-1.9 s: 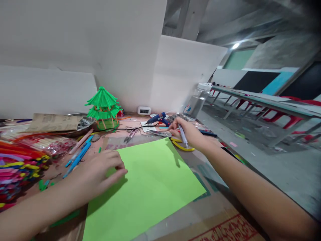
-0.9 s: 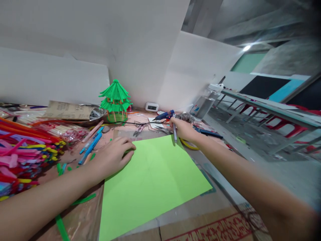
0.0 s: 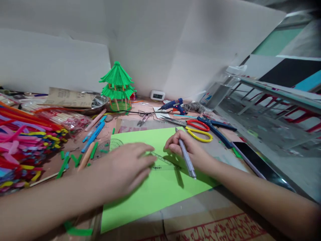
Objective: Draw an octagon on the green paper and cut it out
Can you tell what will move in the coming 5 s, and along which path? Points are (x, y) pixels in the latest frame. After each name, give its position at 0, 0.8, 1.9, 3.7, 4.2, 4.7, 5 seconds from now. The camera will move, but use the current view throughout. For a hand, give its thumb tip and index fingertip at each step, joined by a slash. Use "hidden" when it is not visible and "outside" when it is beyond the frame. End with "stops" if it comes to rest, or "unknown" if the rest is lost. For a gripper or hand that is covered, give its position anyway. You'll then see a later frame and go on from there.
purple pen: (186, 156) (188, 176) (185, 176) stops
clear triangular ruler: (160, 163) (149, 164) (148, 162) stops
left hand: (148, 165)/(153, 158) (145, 185)/(149, 175) (138, 186)/(147, 176) (141, 186)/(149, 175) (142, 184)/(149, 174) (137, 192)/(147, 175) (139, 191)/(147, 175)
right hand: (168, 144)/(176, 145) (170, 178)/(170, 176) (171, 180)/(171, 185) (172, 179)/(174, 178) (171, 177)/(176, 181) (170, 177)/(174, 183) (170, 178)/(176, 186)

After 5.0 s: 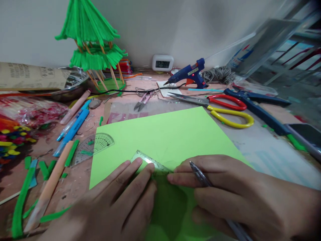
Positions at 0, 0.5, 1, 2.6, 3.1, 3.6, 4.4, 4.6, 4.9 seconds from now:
purple pen: (219, 202) (219, 203) (218, 203) (215, 196) (216, 198) (218, 200) (218, 202) stops
left hand: (140, 209)/(151, 185) (140, 206)/(151, 185) (141, 206)/(151, 186) (150, 212)/(157, 180) (150, 217)/(156, 183) (147, 206)/(154, 181) (146, 208)/(153, 183) (145, 210)/(153, 184) (150, 209)/(156, 181)
right hand: (194, 213)/(200, 211) (194, 214)/(192, 206) (191, 211)/(198, 206) (193, 205)/(195, 208) unknown

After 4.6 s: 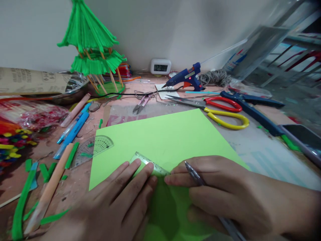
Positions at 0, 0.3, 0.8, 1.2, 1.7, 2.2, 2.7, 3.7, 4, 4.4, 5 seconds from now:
purple pen: (213, 202) (213, 202) (214, 202) (261, 176) (305, 172) (171, 131) (175, 135) (175, 135) (175, 134) (175, 135) (177, 131)
clear triangular ruler: (148, 167) (149, 167) (149, 167) (153, 170) stops
left hand: (144, 211)/(152, 185) (148, 209)/(154, 182) (155, 209)/(166, 177) (144, 209)/(157, 181) (139, 204)/(156, 181) (145, 208)/(156, 183) (144, 208)/(158, 184) (146, 205)/(159, 181) (146, 207)/(159, 183) (145, 205)/(159, 182) (148, 208)/(160, 182)
right hand: (188, 211)/(194, 208) (186, 208)/(193, 207) (186, 211)/(190, 206) (206, 161)/(190, 165) (196, 163)/(203, 164) (132, 138)/(147, 141) (134, 142)/(149, 144) (133, 143)/(147, 146) (131, 142)/(147, 144) (133, 143)/(147, 145) (139, 146)/(156, 146)

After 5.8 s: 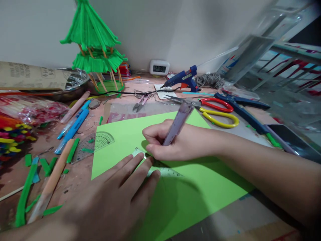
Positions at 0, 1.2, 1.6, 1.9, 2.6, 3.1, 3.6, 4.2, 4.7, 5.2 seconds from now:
purple pen: (175, 129) hidden (237, 167) (240, 168) (233, 152) (231, 157) (231, 154) (233, 153) (230, 152) (257, 142)
left hand: (146, 199)/(155, 176) (153, 192)/(155, 180) (152, 194)/(166, 180) (146, 199)/(161, 180) (144, 209)/(160, 185) (142, 207)/(161, 184) (145, 205)/(160, 185) (148, 201)/(159, 182) (136, 206)/(153, 190) (154, 197)/(165, 177)
right hand: (150, 151)/(165, 147) (166, 173)/(183, 168) (174, 170)/(177, 173) (176, 170)/(177, 173) (172, 162)/(194, 165) (171, 163)/(191, 167) (176, 161)/(201, 167) (177, 161)/(204, 169) (178, 160)/(204, 167) (187, 150)/(201, 159)

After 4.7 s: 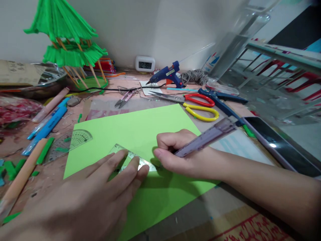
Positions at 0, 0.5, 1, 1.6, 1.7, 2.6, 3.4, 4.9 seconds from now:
purple pen: (200, 142) (218, 129) (153, 119) (145, 119) stops
left hand: (117, 203)/(136, 186) (133, 192)/(146, 172) (128, 196)/(134, 184) (131, 185)/(144, 169) (131, 185)/(144, 169) (133, 189)/(145, 172) (135, 188)/(145, 170) (134, 185)/(145, 168)
right hand: (153, 153)/(177, 158) (159, 142)/(173, 150) (110, 138)/(125, 133) (109, 131)/(126, 132) (109, 131)/(124, 133) (111, 133)/(126, 133) (108, 131)/(124, 133) (108, 131)/(124, 133)

